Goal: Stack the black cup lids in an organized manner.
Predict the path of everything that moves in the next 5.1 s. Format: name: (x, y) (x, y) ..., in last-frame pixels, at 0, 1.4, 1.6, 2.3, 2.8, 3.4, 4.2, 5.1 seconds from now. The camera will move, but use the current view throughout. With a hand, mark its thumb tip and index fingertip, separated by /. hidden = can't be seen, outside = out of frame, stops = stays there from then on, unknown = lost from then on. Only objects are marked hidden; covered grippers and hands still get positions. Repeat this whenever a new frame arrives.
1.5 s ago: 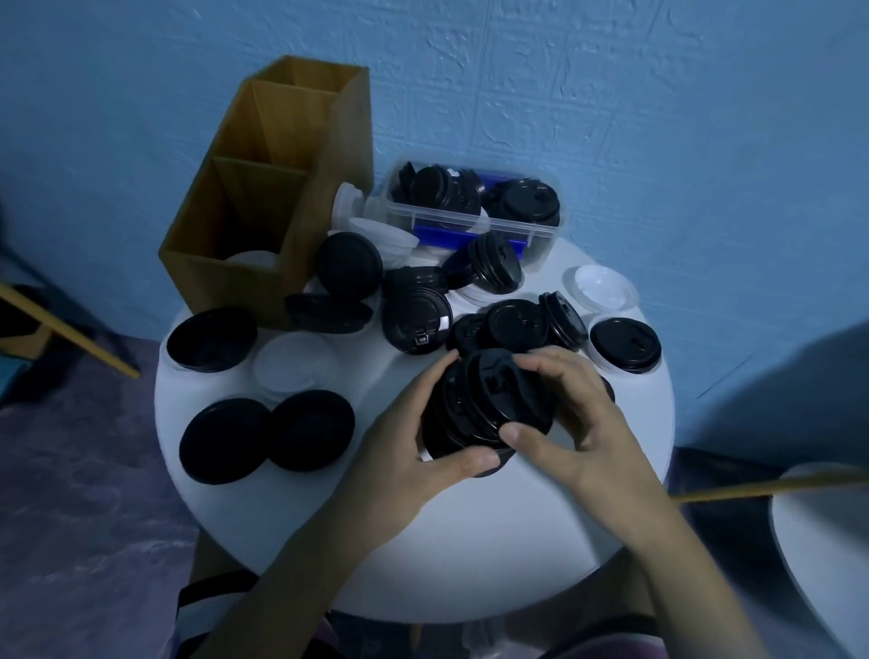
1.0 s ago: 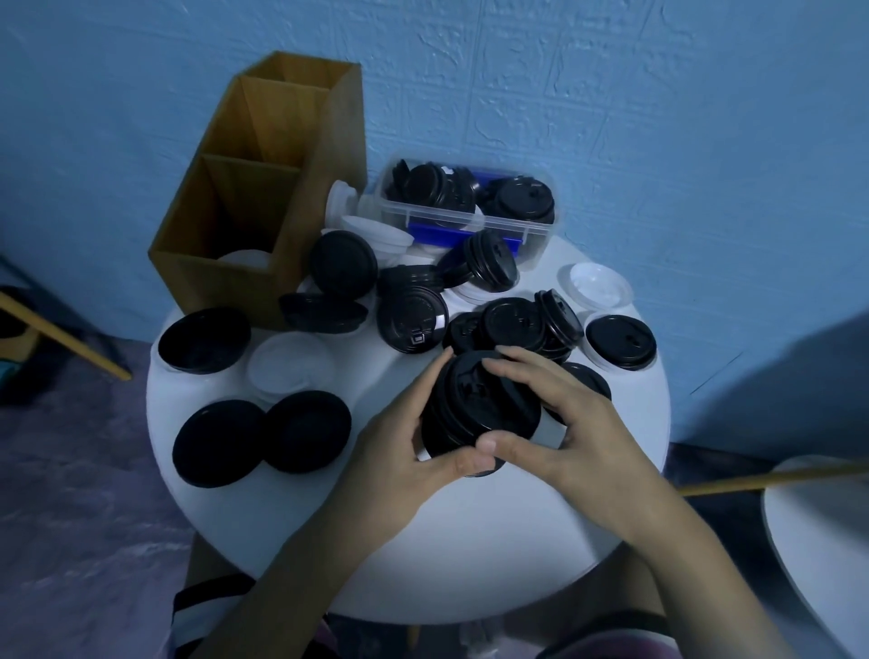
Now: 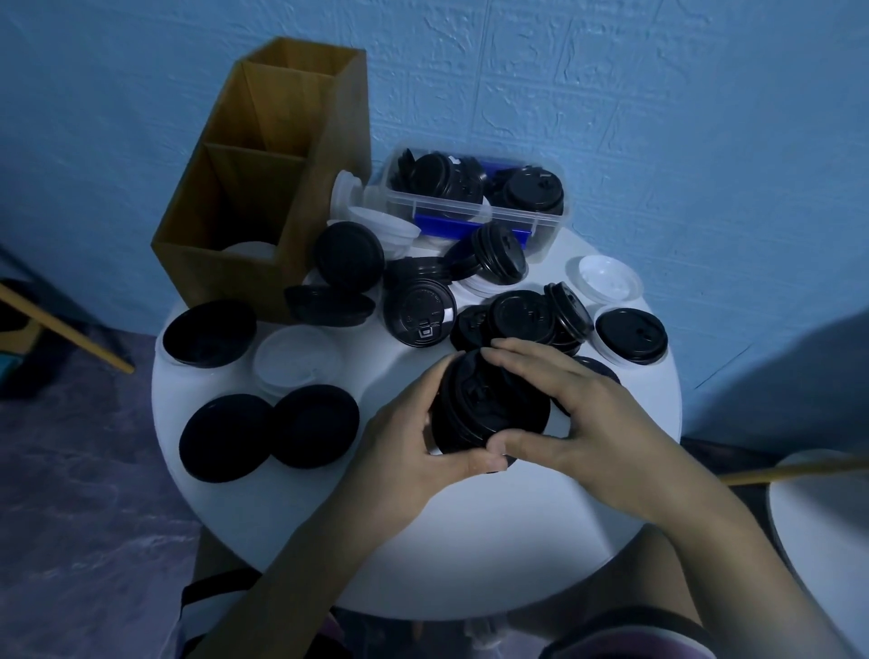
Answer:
tall stack of black cup lids: (478, 410) (486, 416) (487, 416) (490, 416) (490, 416) (489, 414) (495, 416) (560, 487)
black cup lid with flip tab: (498, 393) (501, 394) (502, 396) (495, 394) (494, 396) (493, 395) (499, 396) (571, 475)
black cup lid: (631, 334) (631, 334) (631, 334) (631, 334) (631, 334) (631, 334) (631, 334) (579, 349)
translucent white cup lid: (623, 347) (623, 347) (623, 347) (623, 347) (623, 347) (623, 347) (623, 347) (567, 358)
black cup lid: (521, 317) (521, 317) (521, 317) (521, 317) (521, 317) (521, 317) (521, 317) (481, 355)
black cup lid: (569, 311) (569, 311) (569, 311) (569, 311) (569, 311) (569, 311) (569, 311) (512, 315)
black cup lid: (474, 329) (474, 329) (474, 329) (474, 329) (474, 329) (474, 329) (474, 329) (445, 387)
left hand: (500, 457)/(483, 362) (498, 469)/(474, 353) (502, 467)/(472, 351) (488, 435)/(473, 352) (485, 438)/(474, 355) (481, 434)/(472, 351) (487, 440)/(478, 350) (551, 529)/(542, 415)
right hand: (488, 444)/(480, 349) (490, 450)/(496, 351) (497, 450)/(503, 348) (506, 446)/(510, 357) (503, 446)/(508, 358) (501, 443)/(512, 356) (511, 450)/(521, 354) (594, 357)/(579, 335)

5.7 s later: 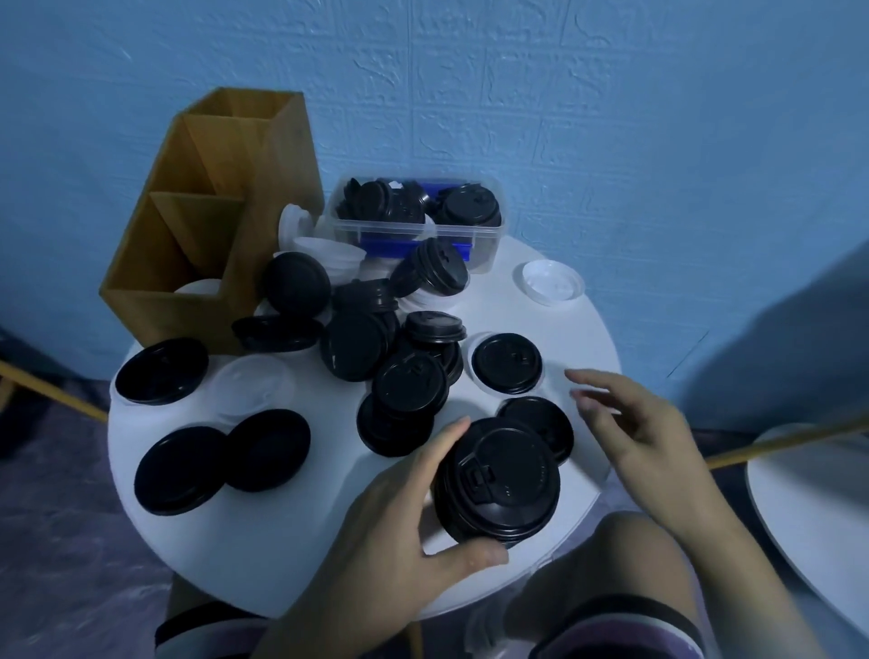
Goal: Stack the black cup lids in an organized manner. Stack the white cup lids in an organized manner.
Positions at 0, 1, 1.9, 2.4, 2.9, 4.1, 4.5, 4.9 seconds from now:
tall stack of black cup lids: (496, 485) (548, 348) (532, 300) (522, 301) stops
black cup lid with flip tab: (505, 474) (564, 329) (537, 281) (529, 284) stops
white cup lid: (551, 281) (551, 281) (551, 281) (551, 281) (575, 286) (477, 450) (465, 452) (439, 337)
black cup lid: (538, 427) (538, 427) (538, 427) (538, 427) (536, 434) (372, 483) (375, 484) (391, 481)
left hand: (509, 561)/(474, 419) (554, 388)/(527, 290) (540, 311)/(527, 281) (521, 334)/(507, 269) (505, 490)/(524, 447) (367, 523)/(370, 487) (391, 521)/(386, 463) (403, 523)/(397, 451)
right hand: (580, 401)/(565, 379) (607, 375)/(598, 320) (559, 304)/(559, 281) (592, 299)/(581, 296) (584, 322)/(578, 316) (493, 432)/(520, 432) (454, 492)/(466, 398) (434, 360)/(451, 315)

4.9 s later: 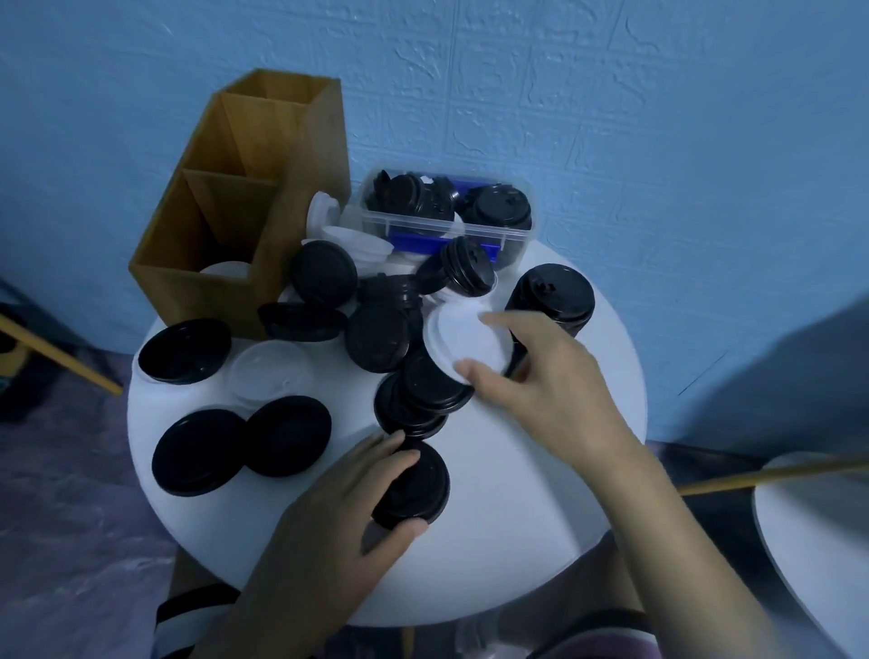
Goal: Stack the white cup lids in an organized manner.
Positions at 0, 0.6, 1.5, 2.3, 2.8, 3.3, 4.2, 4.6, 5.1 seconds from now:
black cup lid: (524, 374) (521, 374) (532, 367) (468, 476) (465, 474) (466, 473) (439, 470) (439, 470) hidden
white cup lid: (467, 340) (449, 330) stops
black cup lid: (409, 482) (454, 494) (454, 474) (461, 483) (462, 484) (463, 481) (440, 479) stops
black cup lid: (434, 380) (434, 380) (434, 380) (434, 380) (434, 380) (434, 380) (430, 373) (446, 407) (458, 465)
left hand: (419, 525)/(416, 452) (464, 535)/(462, 459) (460, 519)/(444, 439) (455, 524)/(440, 431) (452, 505)/(438, 441) (450, 506)/(437, 441) (427, 497)/(421, 422) (426, 499)/(424, 424) unknown
right hand: (462, 363)/(480, 318) (521, 405)/(542, 359) (526, 391)/(541, 341) (468, 511)/(459, 449) (466, 515)/(455, 449) (469, 517)/(470, 428) (422, 402)/(447, 376) (456, 429)/(471, 409) (467, 504)/(467, 467)

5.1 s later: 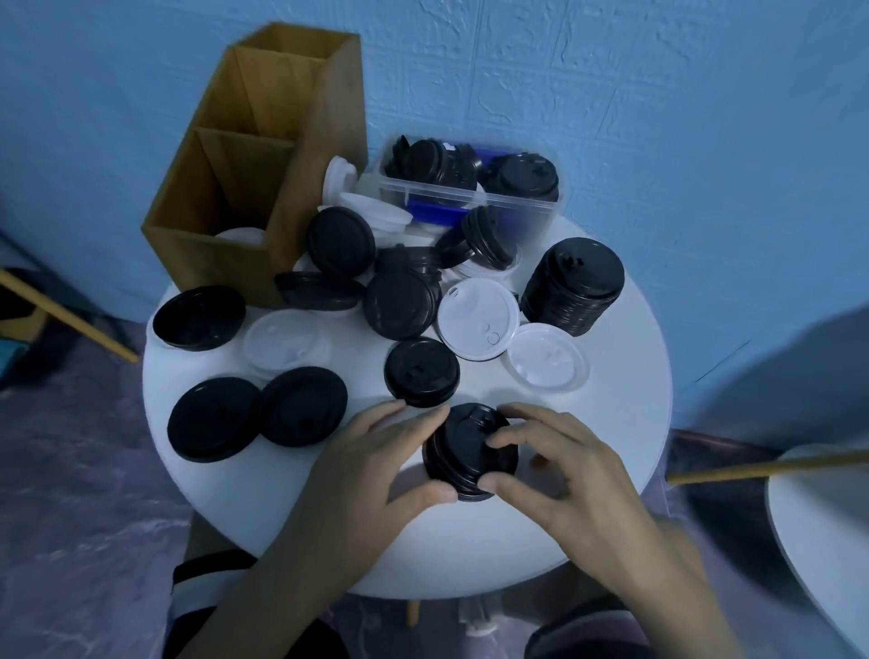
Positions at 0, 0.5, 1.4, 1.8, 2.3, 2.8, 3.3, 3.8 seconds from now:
white cup lid: (478, 318) (478, 318) (478, 318) (478, 318) (478, 318) (482, 326) (566, 366) hidden
black cup lid: (478, 442) (472, 450) (462, 457) (457, 455) (452, 448) stops
right hand: (486, 481)/(487, 445) (473, 491)/(470, 435) (458, 501)/(459, 407) (455, 502)/(453, 406) (506, 361)/(500, 342) (504, 315)/(513, 307) (564, 332)/(566, 335) (458, 300)/(486, 298)

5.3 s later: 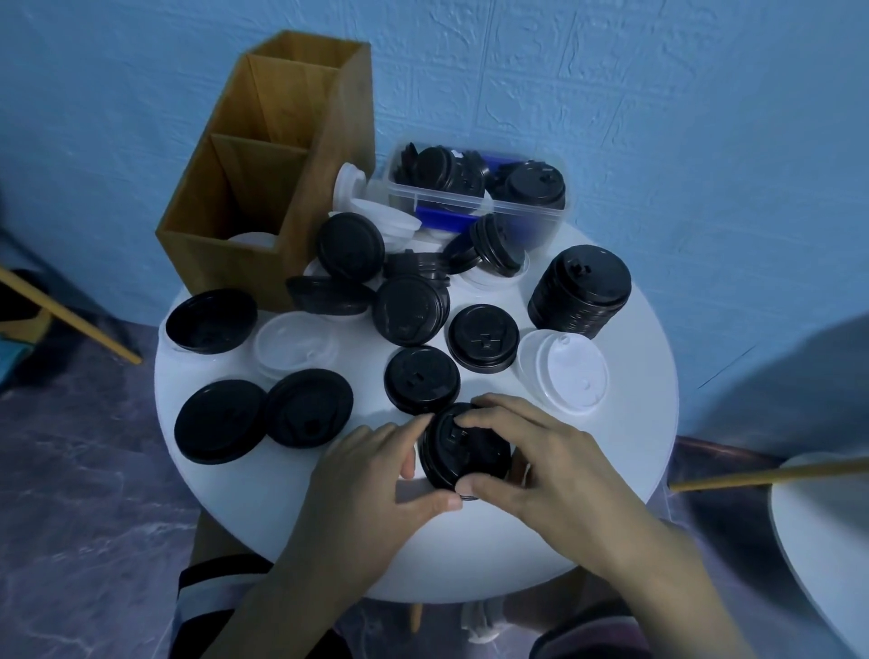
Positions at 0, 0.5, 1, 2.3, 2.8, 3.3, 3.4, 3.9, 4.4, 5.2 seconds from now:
black cup lid: (462, 462) (468, 465) (467, 459) (506, 462) (503, 460) (491, 470) (492, 470) (489, 463) (478, 437) (480, 440)
black cup lid: (467, 444) (474, 450) (470, 446) (509, 449) (505, 447) hidden hidden hidden hidden hidden
black cup lid: (422, 379) (422, 379) (422, 379) (434, 409) (445, 407) (497, 455) (498, 454) (493, 449) (480, 423) (483, 424)
left hand: (464, 498)/(448, 420) (462, 497)/(450, 433) (459, 493)/(444, 437) (449, 427)/(435, 414) (462, 445)/(434, 396) (511, 525)/(506, 395) (512, 523)/(492, 387) (486, 510)/(469, 398) (467, 489)/(451, 396) (464, 446)/(460, 388)
right hand: (460, 487)/(455, 420) (465, 489)/(447, 409) (466, 487)/(440, 413) (503, 489)/(510, 399) (493, 488)/(509, 398) (498, 484)/(500, 411) (496, 493)/(503, 410) (487, 486)/(497, 396) (476, 462)/(481, 381) (490, 463)/(489, 387)

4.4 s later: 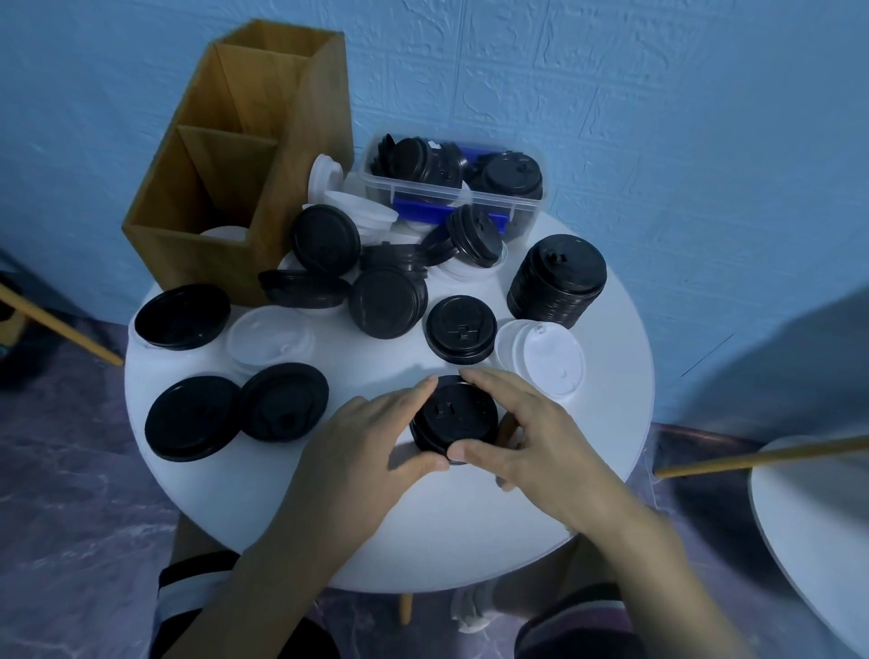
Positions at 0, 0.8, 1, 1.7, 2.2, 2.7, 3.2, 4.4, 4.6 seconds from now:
black cup lid: (454, 427) (455, 430) (454, 431) (442, 418) (441, 421) (453, 439) (454, 441) (455, 447) (456, 449)
black cup lid: (460, 327) (460, 327) (460, 327) (457, 327) (460, 329) (464, 420) (464, 422) (460, 435) (457, 435)
left hand: (444, 479)/(428, 387) (439, 436)/(436, 378) (448, 448)/(433, 369) (450, 439)/(429, 366) (452, 446)/(435, 370) (454, 481)/(429, 388) (465, 468)/(429, 384) (460, 486)/(441, 379) (456, 491)/(436, 386)
right hand: (451, 452)/(457, 372) (465, 452)/(464, 377) (462, 452)/(458, 379) (442, 352)/(460, 298) (448, 357)/(461, 289) (457, 462)/(455, 377) (462, 467)/(455, 379) (455, 476)/(437, 389) (449, 474)/(433, 385)

